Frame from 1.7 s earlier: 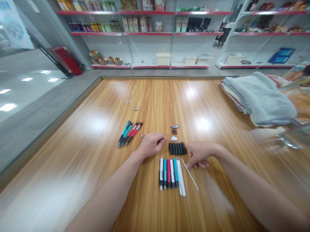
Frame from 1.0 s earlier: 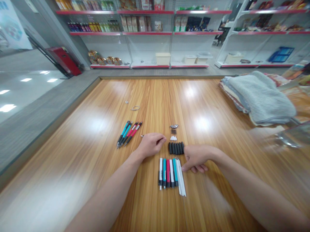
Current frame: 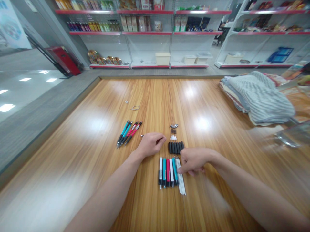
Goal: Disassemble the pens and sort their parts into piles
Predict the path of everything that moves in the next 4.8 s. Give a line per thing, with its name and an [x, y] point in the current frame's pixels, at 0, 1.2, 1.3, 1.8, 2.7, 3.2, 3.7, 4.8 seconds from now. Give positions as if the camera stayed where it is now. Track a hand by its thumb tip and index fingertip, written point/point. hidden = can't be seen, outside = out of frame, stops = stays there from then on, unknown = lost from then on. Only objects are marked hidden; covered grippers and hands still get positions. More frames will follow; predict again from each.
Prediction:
right hand: [180, 173]/[194, 177] [181, 174]/[191, 177] [182, 174]/[191, 177] [181, 174]/[191, 177] [181, 170]/[191, 176] [180, 169]/[192, 176] [184, 169]/[190, 179] [176, 166]/[190, 174]

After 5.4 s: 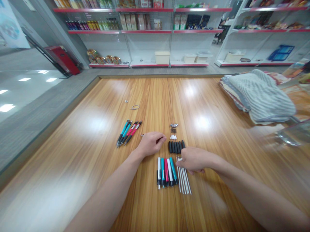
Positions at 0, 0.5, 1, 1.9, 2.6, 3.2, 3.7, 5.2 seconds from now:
red pen barrel: hidden hidden hidden hidden hidden [151, 129] [153, 130] [172, 134]
left hand: [165, 139]/[164, 142] [165, 139]/[164, 142] [165, 139]/[164, 142] [165, 139]/[164, 142] [162, 136]/[166, 135] [155, 128]/[157, 123] [153, 126]/[153, 122] [165, 136]/[166, 135]
right hand: [178, 164]/[193, 174] [181, 172]/[192, 180] unknown

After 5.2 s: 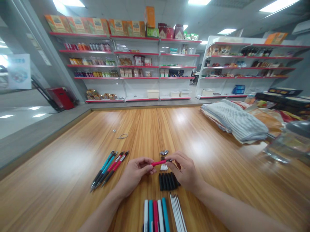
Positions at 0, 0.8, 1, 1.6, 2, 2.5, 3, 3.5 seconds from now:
red pen barrel: [161, 162] [172, 151] [173, 153] [177, 160] stops
left hand: [154, 166]/[155, 165] [154, 164]/[155, 166] [154, 165]/[155, 167] [154, 168]/[156, 168] [155, 169]/[158, 167] [155, 169]/[159, 168] [149, 171]/[155, 176] [151, 171]/[159, 174]
right hand: [169, 163]/[166, 160] [182, 152]/[180, 150] [181, 158]/[175, 157] [172, 160]/[168, 158] stops

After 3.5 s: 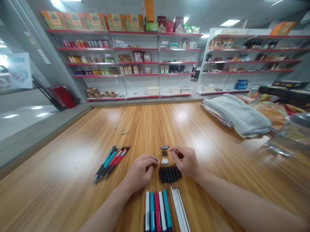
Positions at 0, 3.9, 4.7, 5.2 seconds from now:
red pen barrel: [180, 154] [187, 140] [168, 149] [167, 150]
right hand: [173, 153]/[170, 153] [184, 139]/[180, 137] [170, 150]/[168, 149] [169, 152]/[169, 147]

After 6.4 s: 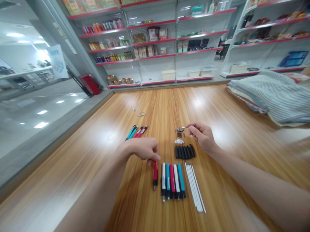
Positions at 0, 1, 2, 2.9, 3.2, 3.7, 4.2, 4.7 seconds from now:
red pen barrel: [155, 175] [157, 180] [159, 182] stops
left hand: [159, 161]/[151, 165] [163, 168]/[160, 166] [151, 145]/[144, 148] [174, 173]/[180, 172] [178, 179]/[188, 177] [180, 182]/[187, 174] [147, 135]/[145, 137] [146, 135]/[142, 137]

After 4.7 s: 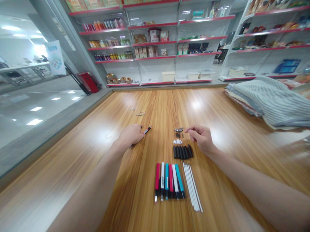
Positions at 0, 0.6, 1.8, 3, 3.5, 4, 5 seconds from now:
red pen with black grip: [144, 133] [153, 131] [163, 129] [172, 136] [173, 138] stops
left hand: [144, 134]/[141, 137] [158, 123]/[156, 131] [167, 133]/[173, 132] [174, 139]/[173, 137] [175, 141]/[172, 141] [175, 142]/[175, 138] [175, 142]/[178, 137]
right hand: [190, 131]/[187, 133] [189, 131]/[186, 133] [178, 138]/[178, 136] [180, 138]/[184, 146] [180, 138]/[187, 146] [180, 137]/[185, 145] [182, 135]/[186, 144]

